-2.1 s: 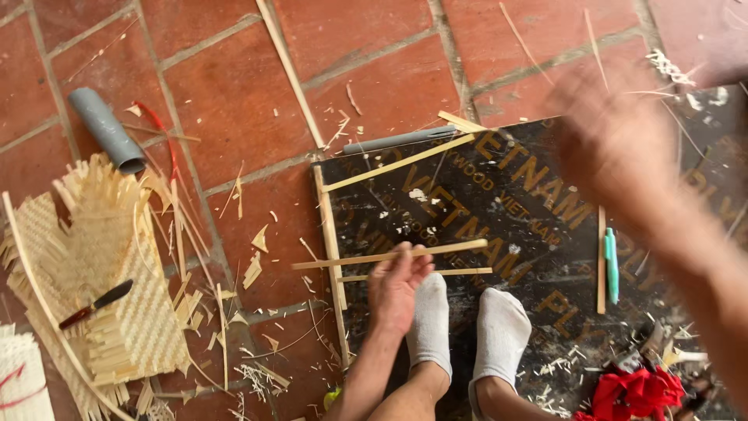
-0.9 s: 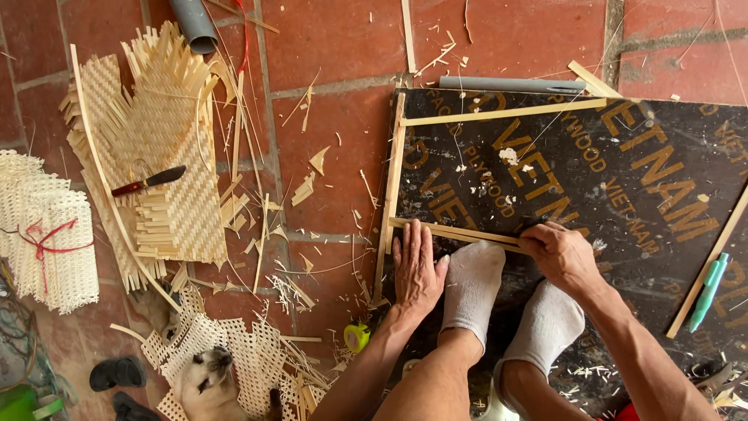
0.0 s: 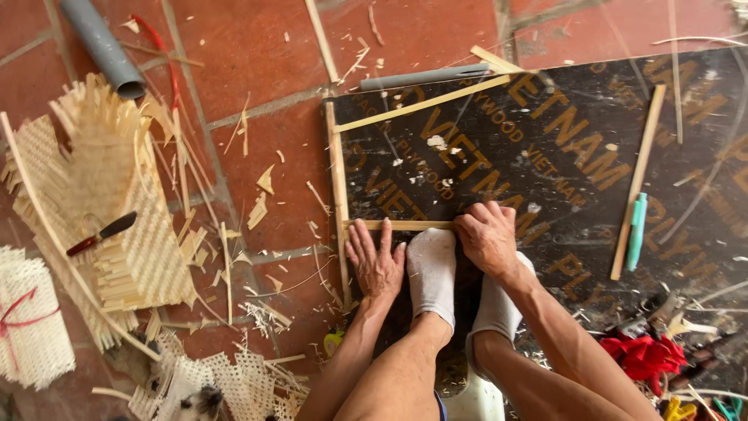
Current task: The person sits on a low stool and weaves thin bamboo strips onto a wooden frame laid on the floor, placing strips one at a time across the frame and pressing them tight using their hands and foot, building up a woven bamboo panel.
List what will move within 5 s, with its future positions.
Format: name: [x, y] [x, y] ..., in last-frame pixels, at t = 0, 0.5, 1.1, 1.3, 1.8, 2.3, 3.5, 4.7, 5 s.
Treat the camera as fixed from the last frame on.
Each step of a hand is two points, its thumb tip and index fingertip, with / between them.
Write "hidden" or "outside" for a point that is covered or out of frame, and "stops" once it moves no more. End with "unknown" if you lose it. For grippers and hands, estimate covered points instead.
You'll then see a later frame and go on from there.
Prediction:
thin bamboo strip: hidden hidden hidden outside [415, 205] [409, 202] [408, 222] hidden hidden
thin bamboo strip: hidden hidden hidden hidden hidden hidden [694, 186] [421, 196] [418, 198]
left hand: [402, 244]/[385, 218] [390, 251]/[373, 224] [396, 252]/[374, 225] [397, 249]/[377, 223] [399, 235]/[376, 209] [399, 229]/[374, 205] [395, 243]/[376, 218] [401, 226]/[371, 204] [400, 225]/[370, 201]
right hand: [457, 224]/[457, 222] [720, 189]/[714, 186] outside outside [478, 207]/[471, 198] [464, 201]/[460, 194] [679, 203]/[678, 189] [487, 190]/[472, 186] [489, 192]/[482, 185]

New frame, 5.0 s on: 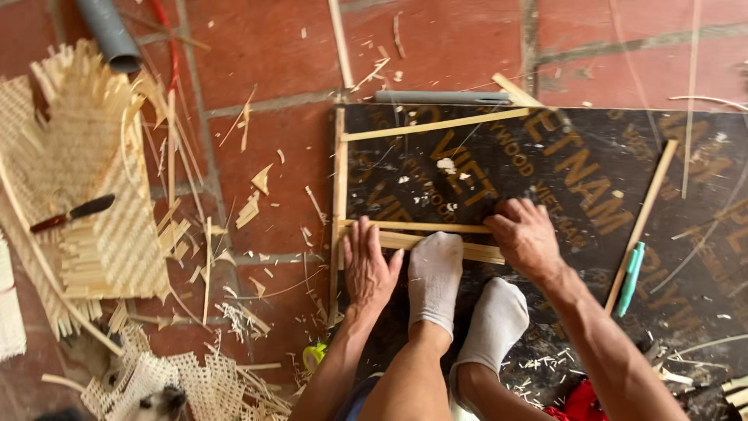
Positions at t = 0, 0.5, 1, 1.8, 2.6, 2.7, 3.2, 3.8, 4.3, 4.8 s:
thin bamboo strip: [423, 227] [415, 240] [411, 244] hidden hidden hidden hidden hidden hidden hidden
thin bamboo strip: hidden hidden hidden [537, 185] [422, 223] stops
thin bamboo strip: hidden hidden hidden hidden hidden hidden [547, 193] [427, 209] [428, 210] [424, 222]
left hand: [401, 251]/[374, 224] [395, 260]/[375, 234] [391, 266]/[372, 238] [400, 260]/[390, 233] [404, 247]/[380, 219] [405, 241]/[376, 212] stops
right hand: [496, 231]/[490, 223] [499, 249]/[498, 242] outside [589, 266]/[581, 250] [495, 233]/[491, 225] [494, 233]/[490, 225] [641, 228]/[635, 222] [503, 211]/[498, 204] [499, 213]/[497, 206] [489, 231]/[493, 225]

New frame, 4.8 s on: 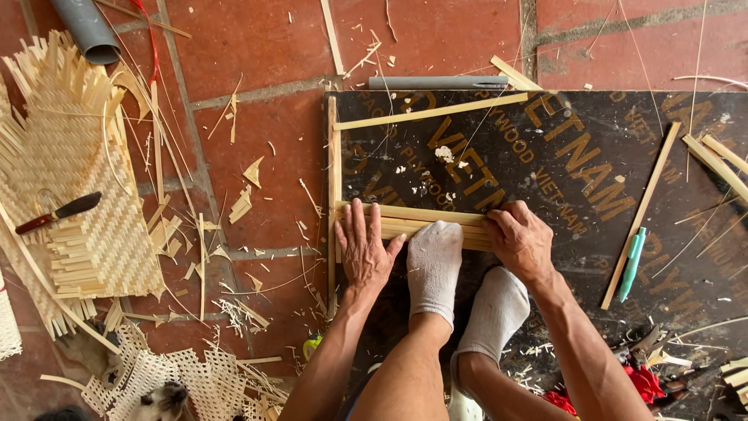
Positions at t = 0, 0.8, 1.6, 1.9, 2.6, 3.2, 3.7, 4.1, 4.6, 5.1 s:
thin bamboo strip: [715, 167] [715, 167] [731, 199] outside [497, 151] [412, 187] [420, 208] stops
thin bamboo strip: hidden hidden hidden [596, 153] [596, 153] [596, 153] [596, 153] [596, 153] [648, 163] [656, 181]
left hand: [403, 235]/[372, 204] [396, 236]/[369, 203] [399, 233]/[374, 203] [401, 233]/[374, 204] [404, 226]/[372, 197] [404, 226]/[370, 200] [403, 228]/[370, 200] [396, 235]/[363, 204] [399, 226]/[376, 197] [402, 220]/[380, 194]
right hand: [488, 221]/[492, 215] [482, 219]/[485, 215] outside outside [569, 188]/[567, 181] [458, 184]/[455, 178] [496, 214]/[499, 210] [601, 223]/[602, 216] [687, 215]/[697, 221] [664, 208]/[665, 206]

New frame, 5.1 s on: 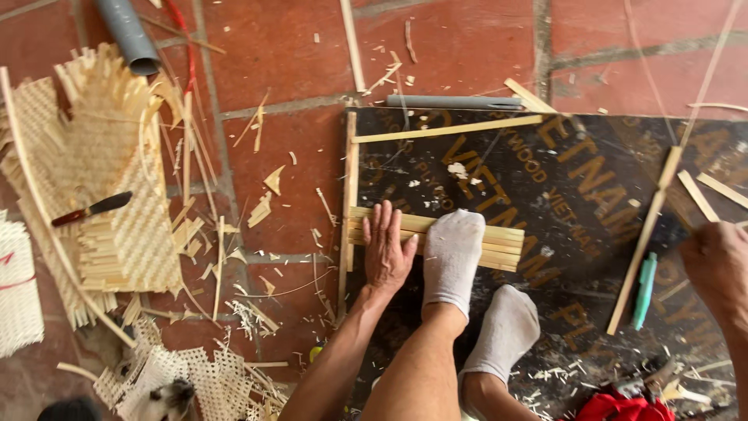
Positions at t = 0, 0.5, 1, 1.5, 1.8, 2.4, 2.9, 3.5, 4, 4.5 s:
thin bamboo strip: [676, 208] [428, 202] [427, 205] [427, 203] [427, 205] [443, 222] hidden hidden hidden hidden
thin bamboo strip: [701, 199] [701, 199] [701, 199] [701, 199] [701, 199] [701, 199] [725, 252] [588, 210] [432, 195] [430, 200]
left hand: [416, 236]/[395, 208] [416, 234]/[393, 210] [417, 235]/[392, 207] [417, 235]/[394, 207] [418, 237]/[394, 210] [412, 239]/[385, 210] [407, 237]/[382, 205] [422, 225]/[390, 195] [420, 226]/[383, 200] [422, 233]/[387, 200]
right hand: [686, 237]/[688, 236] [502, 199]/[493, 194] [508, 203]/[497, 199] [511, 207]/[496, 205] [508, 206]/[496, 203] [492, 231]/[491, 225] outside [615, 282]/[615, 277] [502, 193]/[500, 189] [498, 205]/[497, 198]

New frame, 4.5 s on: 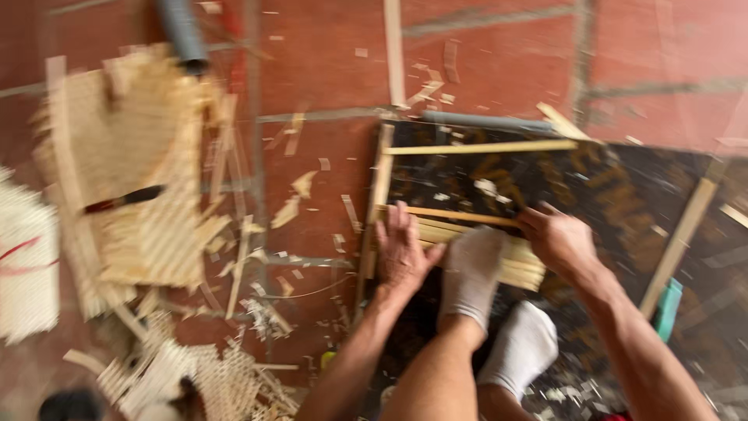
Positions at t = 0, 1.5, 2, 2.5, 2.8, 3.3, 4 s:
thin bamboo strip: [735, 215] outside outside outside [483, 188] [454, 208] [461, 228]
right hand: [521, 225]/[521, 219] outside outside [699, 269]/[718, 259] [561, 236]/[553, 220] [521, 212]/[512, 206] [528, 244]/[532, 242]

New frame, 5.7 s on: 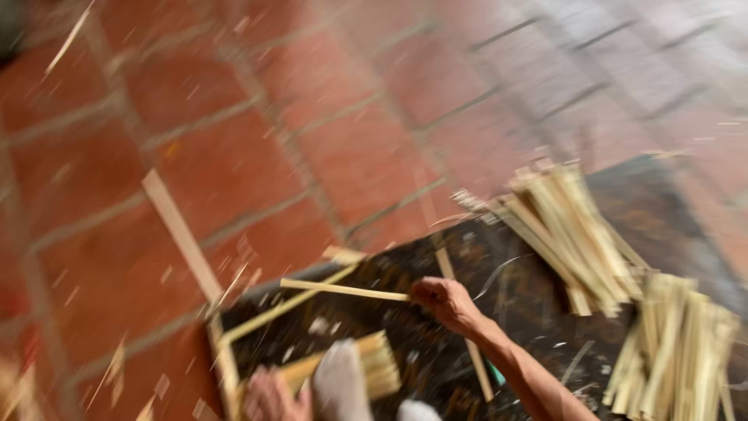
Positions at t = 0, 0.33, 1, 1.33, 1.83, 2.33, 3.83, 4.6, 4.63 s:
thin bamboo strip: [351, 290] [302, 331] [301, 336] [300, 343] [308, 349] [308, 349] hidden hidden hidden
thin bamboo strip: hidden hidden hidden hidden [531, 235] [542, 230] [301, 334] [310, 339] [310, 339]
right hand: [417, 299]/[416, 293] [352, 315]/[352, 312] [347, 317]/[348, 314] [354, 327]/[357, 323] [555, 267]/[560, 277] [561, 270]/[567, 276] [338, 319]/[338, 316] [366, 332]/[359, 312] [367, 337]/[362, 313]

